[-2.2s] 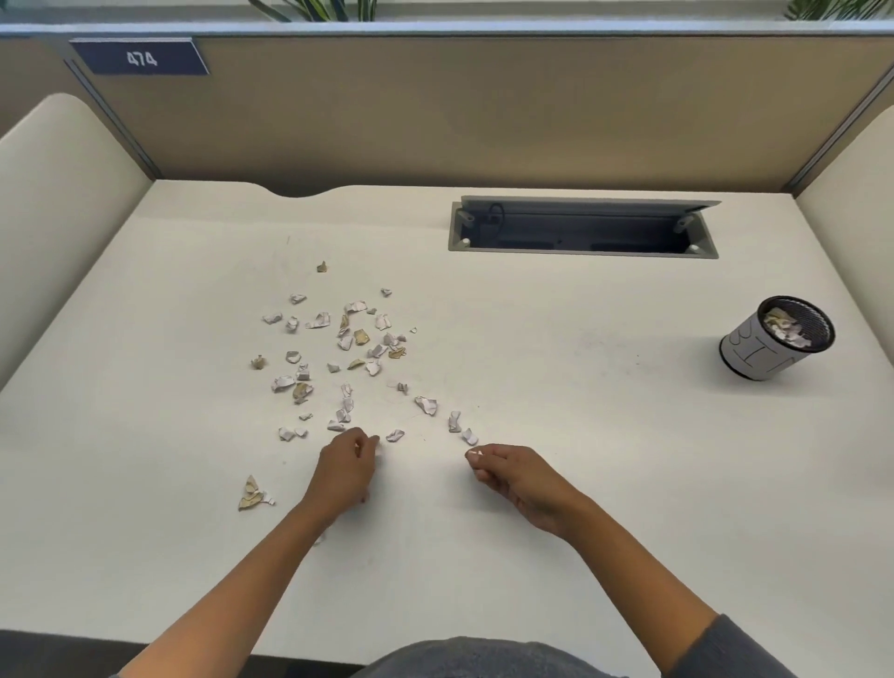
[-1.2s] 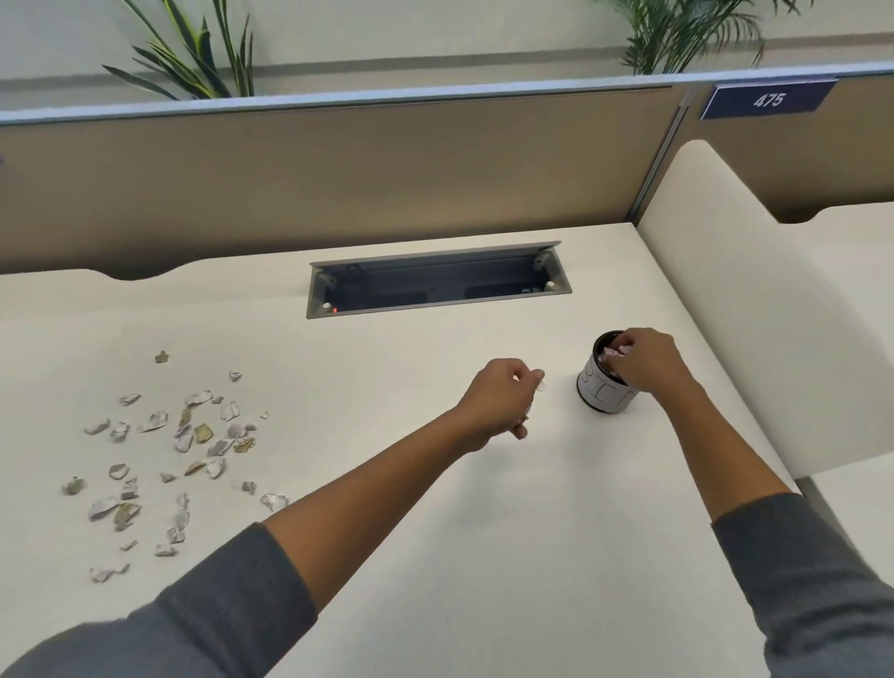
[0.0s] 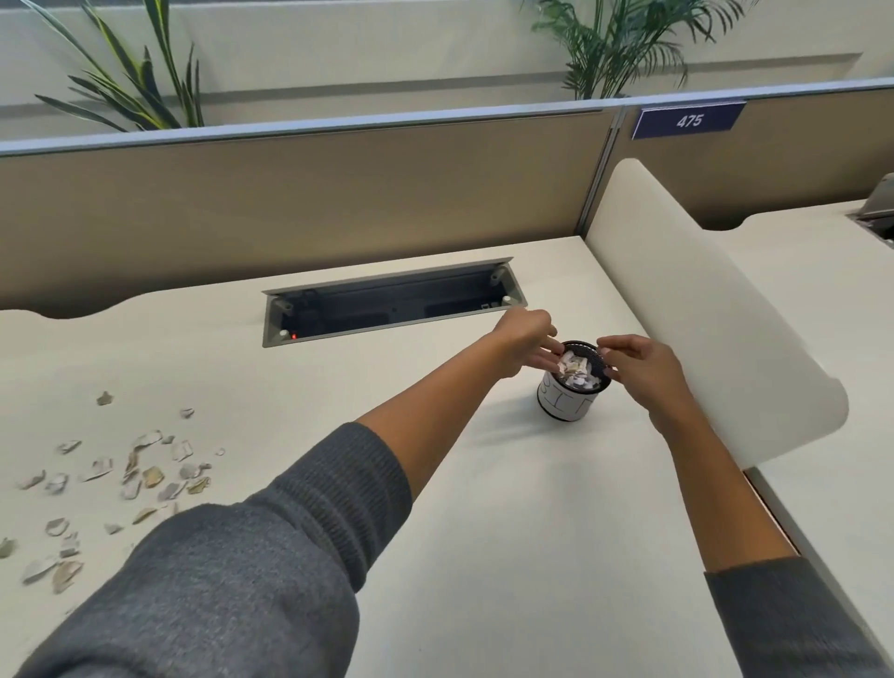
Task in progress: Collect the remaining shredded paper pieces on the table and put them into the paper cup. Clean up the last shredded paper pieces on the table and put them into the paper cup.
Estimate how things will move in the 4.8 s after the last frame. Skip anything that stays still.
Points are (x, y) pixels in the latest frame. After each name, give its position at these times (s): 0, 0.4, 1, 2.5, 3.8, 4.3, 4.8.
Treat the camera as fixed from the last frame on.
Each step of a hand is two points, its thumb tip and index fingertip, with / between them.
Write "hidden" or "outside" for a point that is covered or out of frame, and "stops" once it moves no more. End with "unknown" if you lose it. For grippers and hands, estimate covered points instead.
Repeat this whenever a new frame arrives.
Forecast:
tan triangular paper scrap: outside outside outside hidden hidden (306, 597) (310, 605)
handful of crumpled paper scraps: (236, 557) (236, 557) (236, 557) hidden (255, 604) (278, 605) (280, 616)
small bunch of white paper scraps: (127, 578) (127, 578) (127, 578) (127, 578) (127, 578) (133, 591) (139, 603)
left hand: (543, 334)/(549, 343) (413, 411)/(427, 399) (145, 608)/(126, 569) outside (262, 610)/(278, 571) (105, 616)/(148, 547) (115, 655)/(154, 617)
right hand: (604, 353)/(596, 344) (476, 390)/(466, 383) (255, 592)/(283, 513) (247, 616)/(210, 599) (267, 585)/(243, 584) (278, 576)/(257, 576) (281, 584)/(260, 584)

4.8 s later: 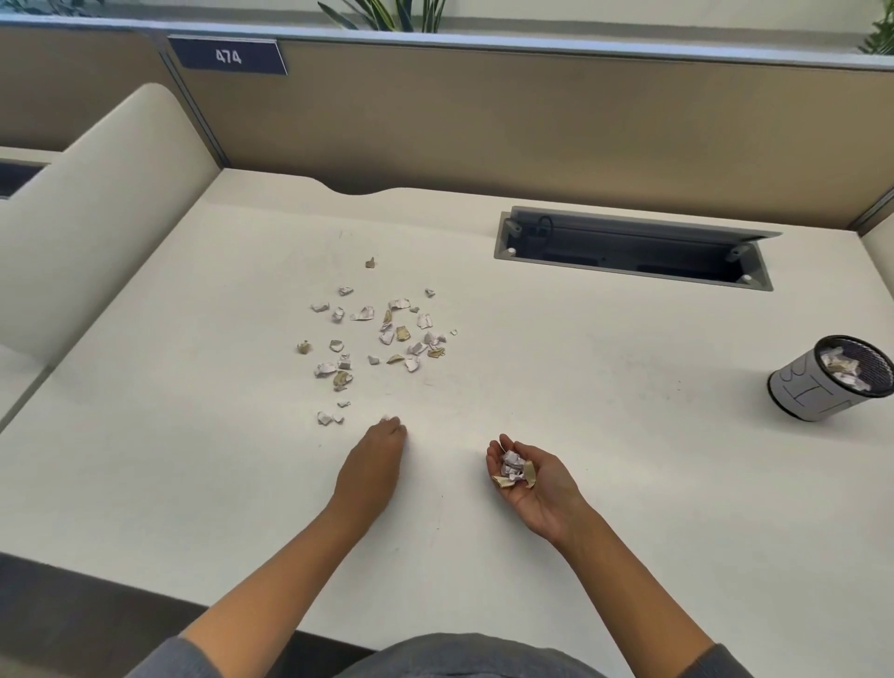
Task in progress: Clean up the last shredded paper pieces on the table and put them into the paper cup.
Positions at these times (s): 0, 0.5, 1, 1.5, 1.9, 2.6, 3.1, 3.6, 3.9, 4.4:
handful of crumpled paper scraps: (513, 470) (524, 480) (580, 477) (692, 445) (888, 362) (862, 362) (849, 361) (849, 361) (849, 361) hidden
small bunch of white paper scraps: (388, 421) (480, 442) (585, 466) hidden hidden hidden hidden hidden hidden hidden
left hand: (377, 448)/(399, 435) (470, 453)/(473, 448) (586, 457)/(592, 452) (593, 423)/(609, 406) (603, 433)/(591, 384) (591, 439)/(592, 384) (577, 442)/(583, 394) (517, 423)/(526, 394) (423, 387)/(416, 347) (397, 392)/(391, 349)
right hand: (508, 448)/(494, 441) (518, 458)/(503, 451) (571, 455)/(553, 445) (688, 428)/(681, 416) outside (869, 360)/(859, 350) (880, 376)/(852, 359) (682, 392)/(664, 380) (543, 393)/(534, 378) (426, 367)/(425, 328)

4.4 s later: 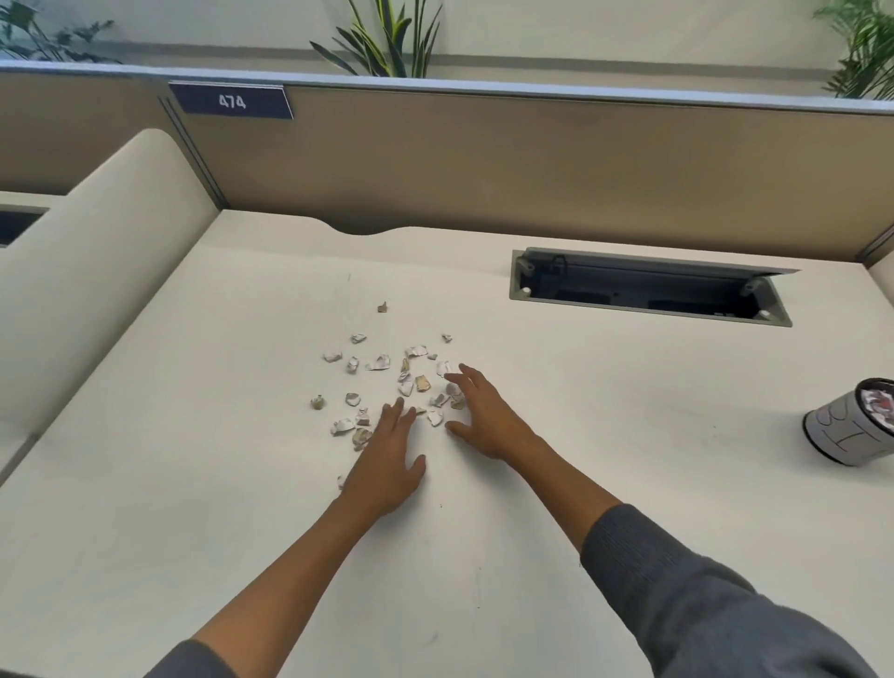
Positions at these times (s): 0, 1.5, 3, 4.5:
bunch of white and tan paper scraps: (448, 400) (490, 446) (640, 497) outside
pinch of white and tan paper scraps: hidden (391, 413) (516, 474) outside
left hand: (423, 451)/(414, 404) (379, 417)/(387, 403) (510, 474)/(521, 483) outside
right hand: (451, 421)/(448, 378) (510, 438)/(494, 440) (643, 497)/(638, 497) outside

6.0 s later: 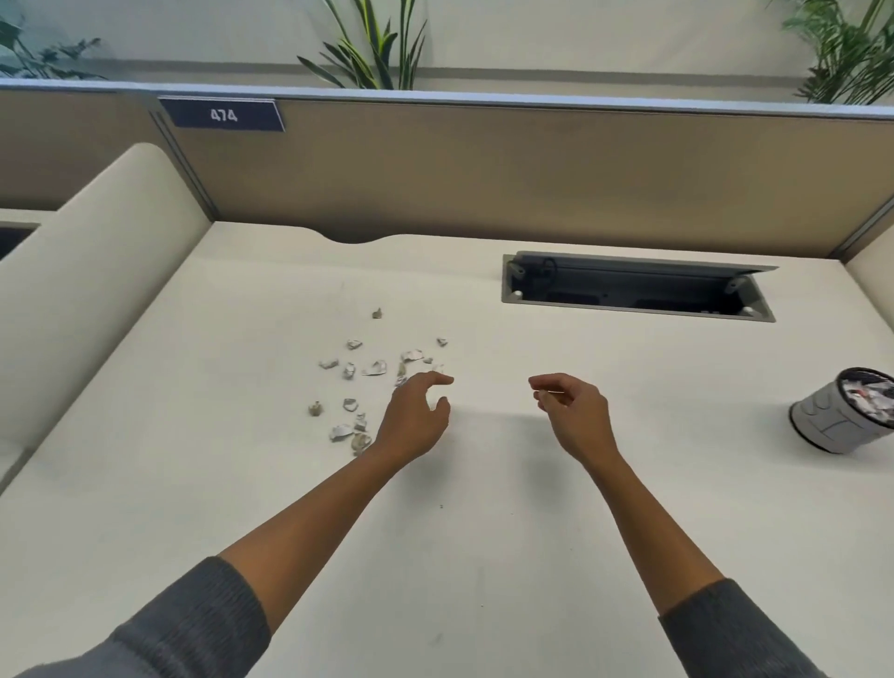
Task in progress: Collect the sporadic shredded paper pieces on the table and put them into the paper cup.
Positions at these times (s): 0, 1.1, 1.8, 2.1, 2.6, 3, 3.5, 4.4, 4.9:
handful of white and brown paper scraps: (351, 432) (354, 448) (355, 469) (356, 479) (363, 479) (342, 467) (447, 445) (863, 428) outside
small bunch of crumpled paper scraps: hidden hidden (359, 445) (396, 464) (426, 469) (458, 475) (594, 447) outside outside
left hand: (437, 401)/(444, 382) (354, 476)/(346, 429) (350, 499)/(357, 471) (353, 498)/(364, 456) (366, 481)/(360, 486) (343, 465)/(338, 466) (451, 451)/(448, 446) (862, 432)/(835, 428) outside
right hand: (541, 397)/(526, 385) (372, 438)/(348, 418) (377, 468)/(363, 464) (404, 476)/(405, 480) (434, 480)/(431, 487) (470, 469)/(464, 477) (590, 442)/(577, 454) (881, 397)/(887, 394) outside

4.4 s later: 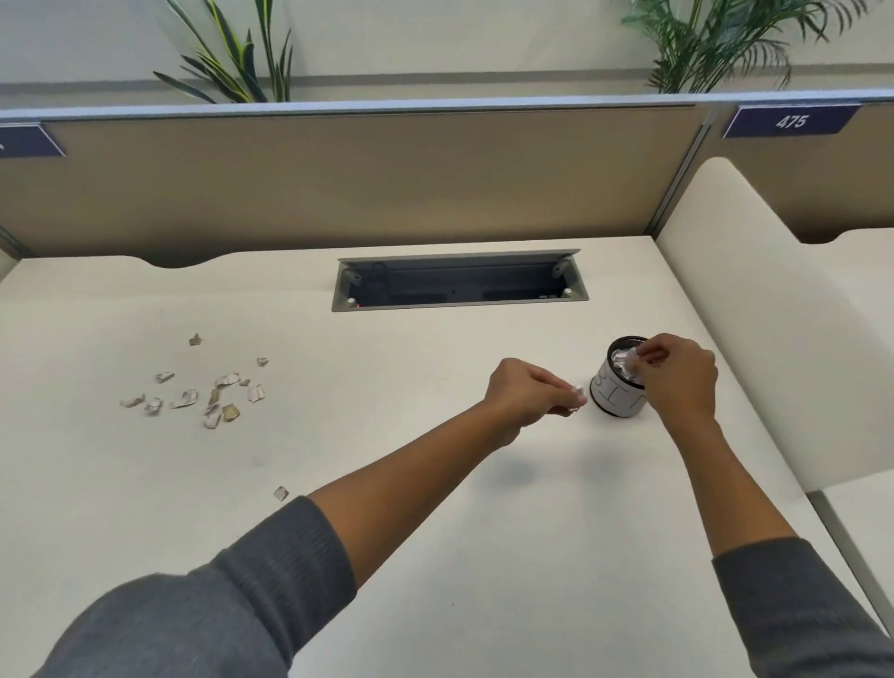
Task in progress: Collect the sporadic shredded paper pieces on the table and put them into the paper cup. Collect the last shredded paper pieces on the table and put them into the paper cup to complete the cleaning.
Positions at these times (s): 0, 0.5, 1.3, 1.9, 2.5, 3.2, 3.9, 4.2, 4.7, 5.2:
handful of white and brown paper scraps: (580, 397) (641, 351) (633, 362) (626, 370) hidden hidden hidden hidden hidden hidden
small square paper scrap: (281, 493) (281, 493) (281, 493) (284, 505) (287, 516) (221, 475) hidden hidden hidden hidden
small bunch of white paper scraps: (242, 383) (242, 383) (242, 383) (242, 383) (242, 383) (242, 383) (242, 383) (242, 383) (244, 413) (246, 444)
left hand: (589, 400)/(574, 399) (642, 355)/(635, 349) (500, 391)/(521, 382) (300, 506)/(315, 468) (270, 519)/(290, 517) (219, 478)/(223, 471) (216, 424)/(230, 394) (192, 438)/(218, 414) (179, 445)/(204, 437) (165, 462)/(172, 467)
right hand: (631, 362)/(634, 359) (665, 345)/(660, 341) (605, 361)/(600, 353) (460, 441)/(449, 435) (353, 486)/(341, 482) (267, 527)/(262, 514) (277, 369)/(267, 366) (274, 361)/(265, 355) (211, 420)/(214, 397) (256, 441)/(251, 446)

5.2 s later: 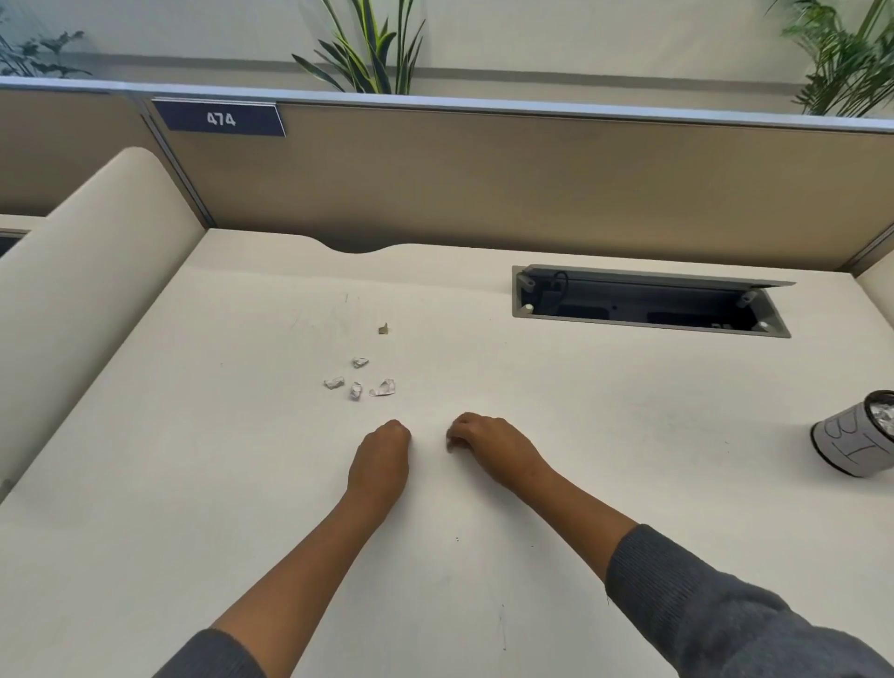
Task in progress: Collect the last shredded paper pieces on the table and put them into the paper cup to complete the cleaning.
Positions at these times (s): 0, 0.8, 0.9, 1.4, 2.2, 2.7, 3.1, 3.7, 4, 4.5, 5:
bunch of yellow and white paper scraps: hidden hidden hidden (679, 478) outside outside outside hidden hidden hidden hidden
small bunch of white paper scraps: (453, 443) (577, 454) (599, 455) (803, 420) outside outside outside hidden hidden hidden hidden
left hand: (385, 452)/(399, 459) (450, 479)/(463, 479) (480, 485)/(491, 483) (690, 486)/(688, 474) outside outside (845, 393)/(861, 390) (604, 411)/(624, 403) (491, 427)/(506, 410) (410, 428)/(420, 408) (369, 408)/(348, 373)
right hand: (465, 442)/(459, 446) (579, 449)/(575, 440) (600, 452)/(594, 444) (812, 421)/(814, 411) outside/(885, 421) outside outside (705, 440)/(689, 425) (590, 460)/(572, 444) (515, 475)/(496, 461) (542, 510)/(516, 499)

